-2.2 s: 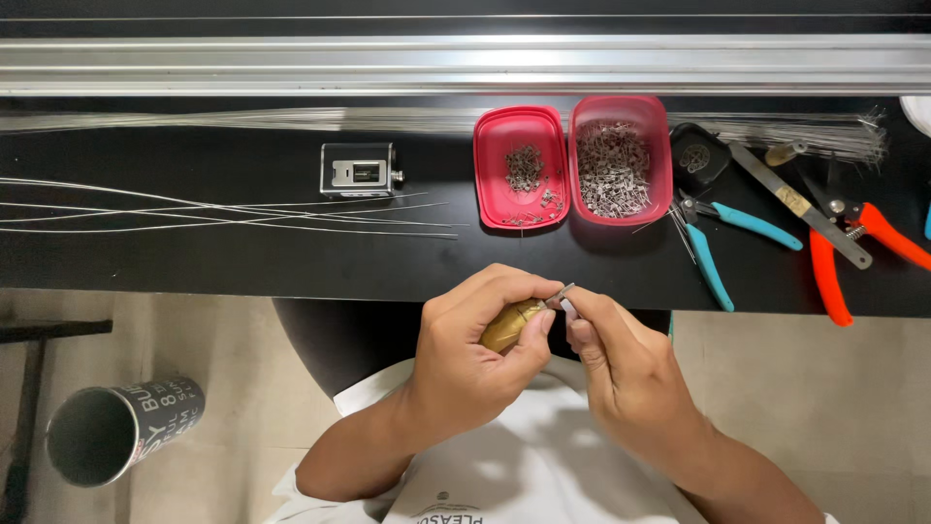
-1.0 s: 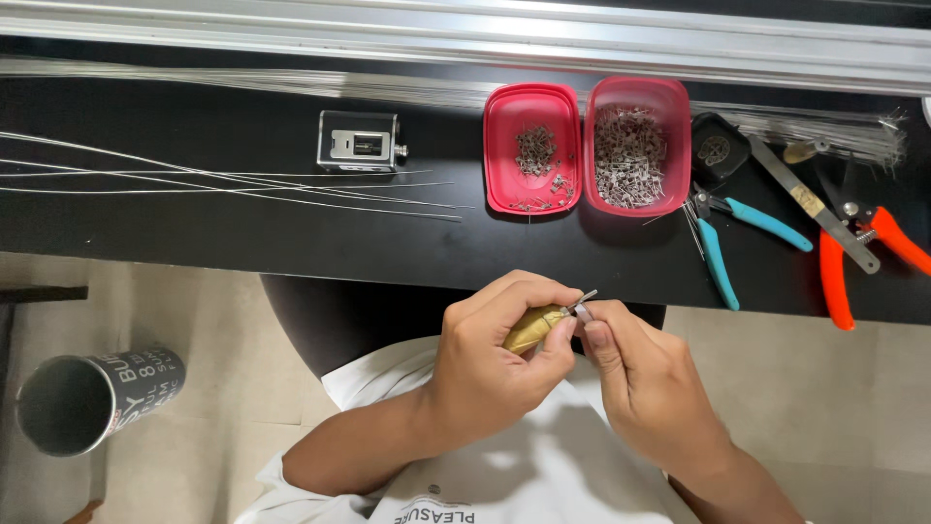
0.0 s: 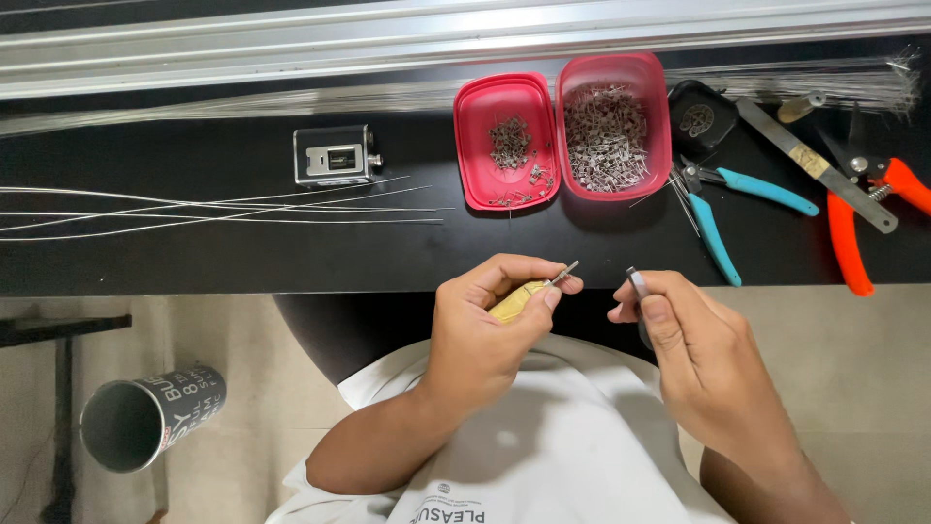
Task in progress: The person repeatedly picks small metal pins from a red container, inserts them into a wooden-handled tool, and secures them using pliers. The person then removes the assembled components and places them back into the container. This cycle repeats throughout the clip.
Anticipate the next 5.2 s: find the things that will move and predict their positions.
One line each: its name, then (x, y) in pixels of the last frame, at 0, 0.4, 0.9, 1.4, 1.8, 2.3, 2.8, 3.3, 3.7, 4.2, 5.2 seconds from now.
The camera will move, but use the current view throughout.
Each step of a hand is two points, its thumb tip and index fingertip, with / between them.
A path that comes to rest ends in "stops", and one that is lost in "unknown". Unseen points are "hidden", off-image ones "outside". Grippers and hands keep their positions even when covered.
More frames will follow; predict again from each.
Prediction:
wooden-handled tool with metal tip: (522, 298) (532, 272) (533, 202) (516, 182) (512, 175) (482, 156) (451, 154) (441, 169) (449, 187) (504, 252) (489, 286)
black-handled flat-nose pliers: (640, 294) (776, 236) (846, 274) (814, 336) (791, 336) (765, 326) (738, 326) (618, 237) (582, 182) (639, 215) (576, 266)
left hand: (554, 292)/(562, 275) (553, 261)/(558, 246) (565, 190)/(586, 119) (514, 196)/(522, 173) (512, 190)/(500, 185) (491, 167)/(489, 129) (475, 145)/(481, 148) (480, 154)/(487, 152) (488, 176)/(496, 169) (541, 246)/(565, 212) (514, 273)/(524, 246)
right hand: (652, 300)/(623, 303) (702, 254)/(766, 191) (735, 255)/(803, 209) (721, 313)/(758, 282) (694, 314)/(728, 288) (673, 310)/(702, 283) (653, 315)/(675, 284) (562, 229)/(561, 216) (529, 162)/(529, 161) (591, 209)/(587, 205) (578, 295)/(557, 256)

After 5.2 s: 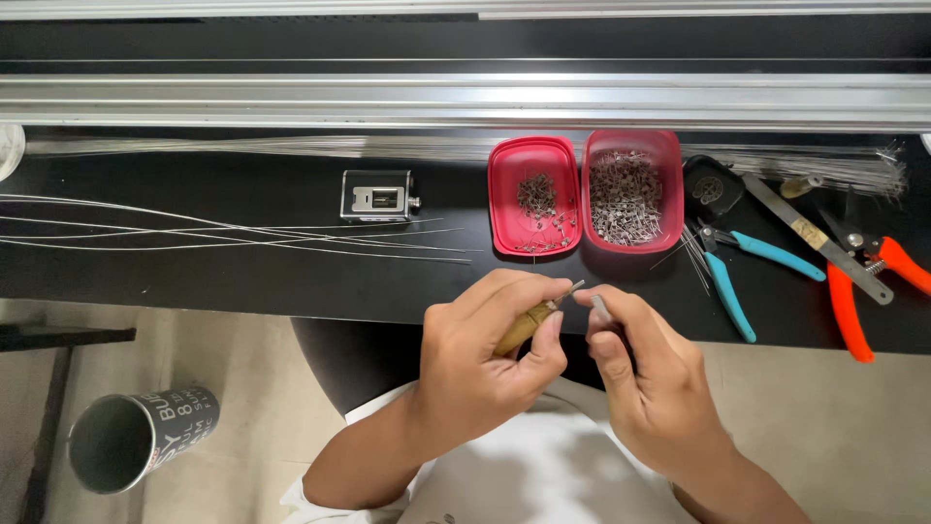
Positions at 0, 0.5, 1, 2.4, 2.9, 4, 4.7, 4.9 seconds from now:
wooden-handled tool with metal tip: (528, 323) (541, 327) (529, 335) (552, 263) (536, 229) (556, 353) (536, 343) (542, 346)
black-handled flat-nose pliers: (602, 311) (588, 320) (578, 328) (640, 331) (641, 333) (689, 330) (597, 332) (590, 333)
left hand: (550, 314)/(563, 290) (553, 318)/(566, 302) (551, 324)/(564, 309) (572, 262)/(596, 222) (532, 245)/(523, 239) (589, 356)/(612, 332) (567, 335)/(582, 320) (563, 336)/(573, 320)
right hand: (604, 338)/(583, 301) (597, 335)/(574, 316) (592, 343)/(567, 326) (649, 333)/(619, 338) (647, 347)/(621, 347) (635, 334)/(630, 327) (611, 351)/(589, 326) (602, 352)/(581, 327)

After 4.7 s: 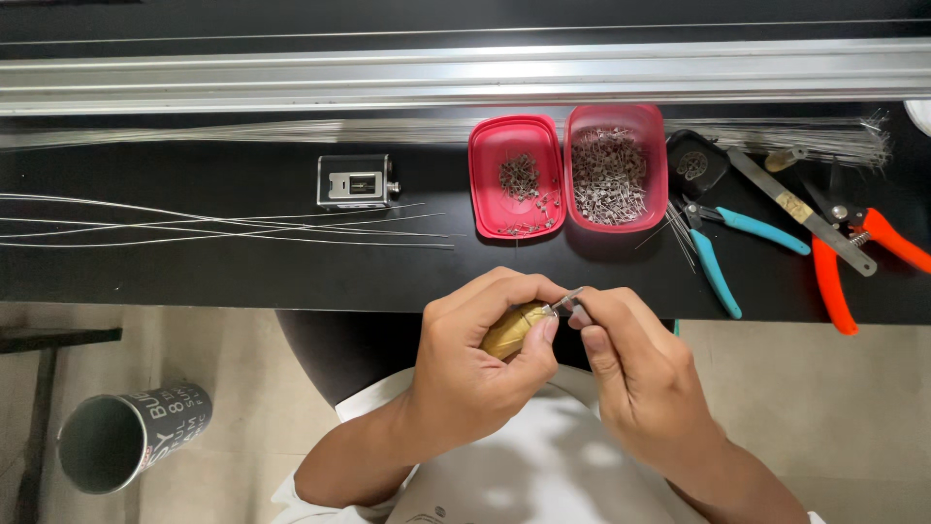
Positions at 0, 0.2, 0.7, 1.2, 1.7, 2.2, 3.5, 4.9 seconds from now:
wooden-handled tool with metal tip: (516, 327) (523, 331) (510, 335) (505, 334) (514, 336) (514, 321) (526, 199) (529, 338)
black-handled flat-nose pliers: (580, 314) (574, 316) (566, 325) (560, 322) (569, 322) (574, 315) (620, 311) (664, 303)
left hand: (549, 318)/(563, 303) (544, 320)/(554, 303) (531, 326)/(537, 304) (536, 326)/(547, 312) (543, 334)/(551, 311) (541, 324)/(555, 303) (527, 207)/(534, 188) (564, 331)/(589, 298)
right hand: (595, 333)/(573, 308) (586, 334)/(565, 310) (579, 345)/(555, 326) (572, 339)/(559, 325) (577, 338)/(565, 344) (587, 329)/(563, 326) (621, 326)/(603, 337) (611, 300)/(607, 296)

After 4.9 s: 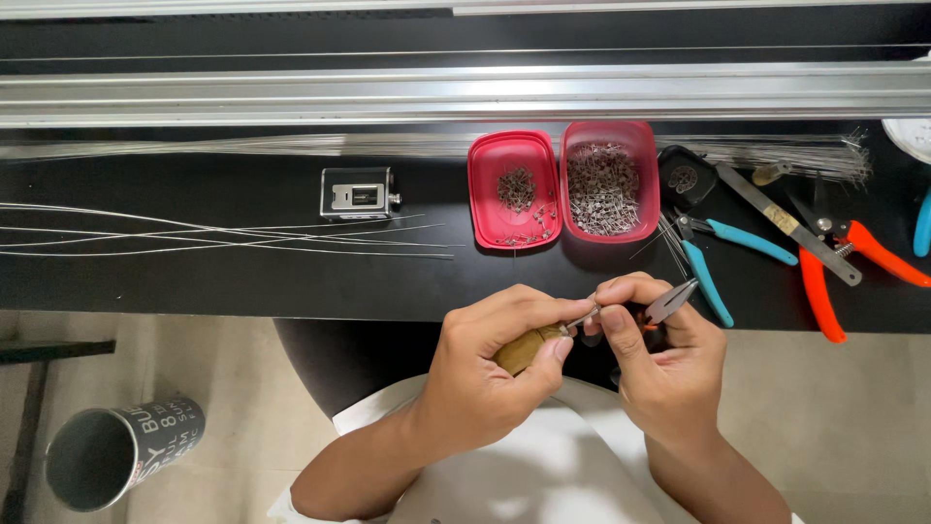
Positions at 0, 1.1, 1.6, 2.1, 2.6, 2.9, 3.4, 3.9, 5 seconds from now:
wooden-handled tool with metal tip: (529, 345) (511, 340) (500, 335) (505, 335) (509, 344) (505, 340) (513, 281) (531, 217) (518, 335)
black-handled flat-nose pliers: (659, 311) (570, 323) (573, 325) (557, 327) (559, 332) (560, 328) (597, 317) (589, 334) (636, 301)
left hand: (563, 339)/(587, 307) (538, 330)/(552, 308) (525, 320)/(534, 304) (528, 325)/(543, 315) (536, 339)/(544, 320) (533, 334)/(545, 314) (537, 282)/(549, 270) (525, 229)/(516, 233) (555, 329)/(575, 289)
right hand: (609, 309)/(604, 305) (581, 342)/(562, 320) (580, 339)/(558, 327) (566, 341)/(557, 338) (570, 347)/(562, 365) (571, 340)/(550, 348) (606, 325)/(582, 336) (599, 341)/(576, 356) (596, 296)/(595, 296)

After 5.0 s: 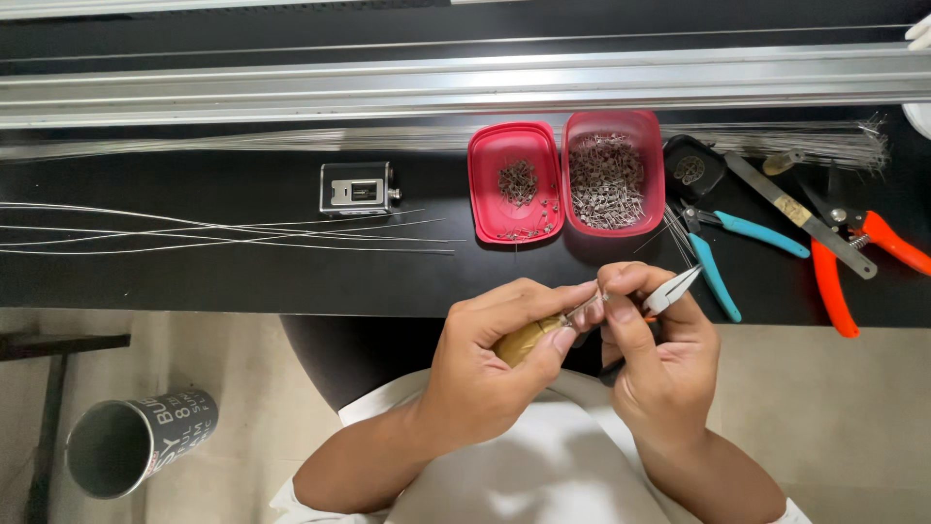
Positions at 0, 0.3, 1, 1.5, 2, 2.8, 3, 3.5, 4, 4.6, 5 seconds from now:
wooden-handled tool with metal tip: (529, 338) (523, 332) (507, 324) (530, 314) (509, 323) (513, 327) (519, 323) (526, 198) (498, 201) (501, 277) (506, 321)
black-handled flat-nose pliers: (658, 301) (645, 308) (570, 311) (574, 310) (559, 316) (569, 317) (571, 312) (603, 353) (615, 326) (619, 304) (638, 279)
left hand: (569, 332)/(591, 289) (561, 325)/(584, 293) (538, 318)/(555, 299) (533, 309)/(548, 288) (534, 315)/(549, 301) (541, 327)/(551, 303) (545, 324)/(556, 304) (529, 210)/(544, 183) (520, 200)/(523, 194) (538, 290)/(550, 276) (541, 315)/(562, 285)
right hand: (614, 296)/(613, 296) (600, 299)/(599, 299) (580, 329)/(562, 311) (584, 323)/(560, 323) (569, 329)/(558, 325) (579, 328)/(556, 333) (585, 320)/(575, 354) (585, 362)/(583, 371) (582, 329)/(611, 355) (559, 271)/(561, 270) (589, 285)/(586, 274)

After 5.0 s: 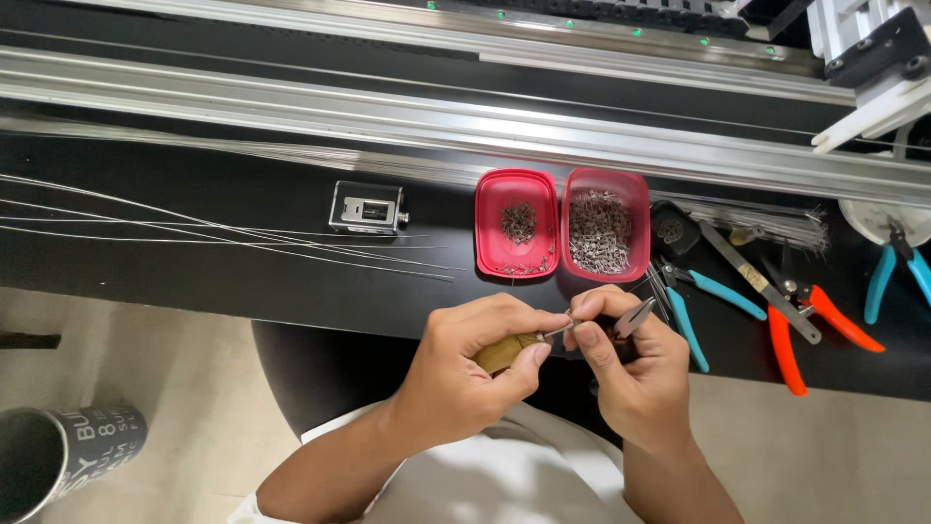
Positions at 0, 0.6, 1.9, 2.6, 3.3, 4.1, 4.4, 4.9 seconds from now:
wooden-handled tool with metal tip: (509, 349) (519, 364) (561, 349) (524, 369) (528, 371) (544, 263) (548, 262) (525, 257)
black-handled flat-nose pliers: (627, 325) (629, 342) (569, 352) (562, 361) (579, 366) (656, 379) (652, 371) (647, 360)
left hand: (542, 348)/(565, 322) (550, 362)/(567, 336) (539, 351)/(564, 338) (545, 360)/(556, 344) (555, 374)/(567, 352) (552, 276)/(582, 218) (553, 269)/(532, 272) (540, 265)/(546, 258)
right hand: (584, 325)/(580, 316) (577, 342)/(588, 328) (581, 372)/(561, 362) (574, 378)/(557, 369) (590, 378)/(562, 381) (650, 407)/(628, 337) (644, 402)/(623, 333) (636, 386)/(616, 332)

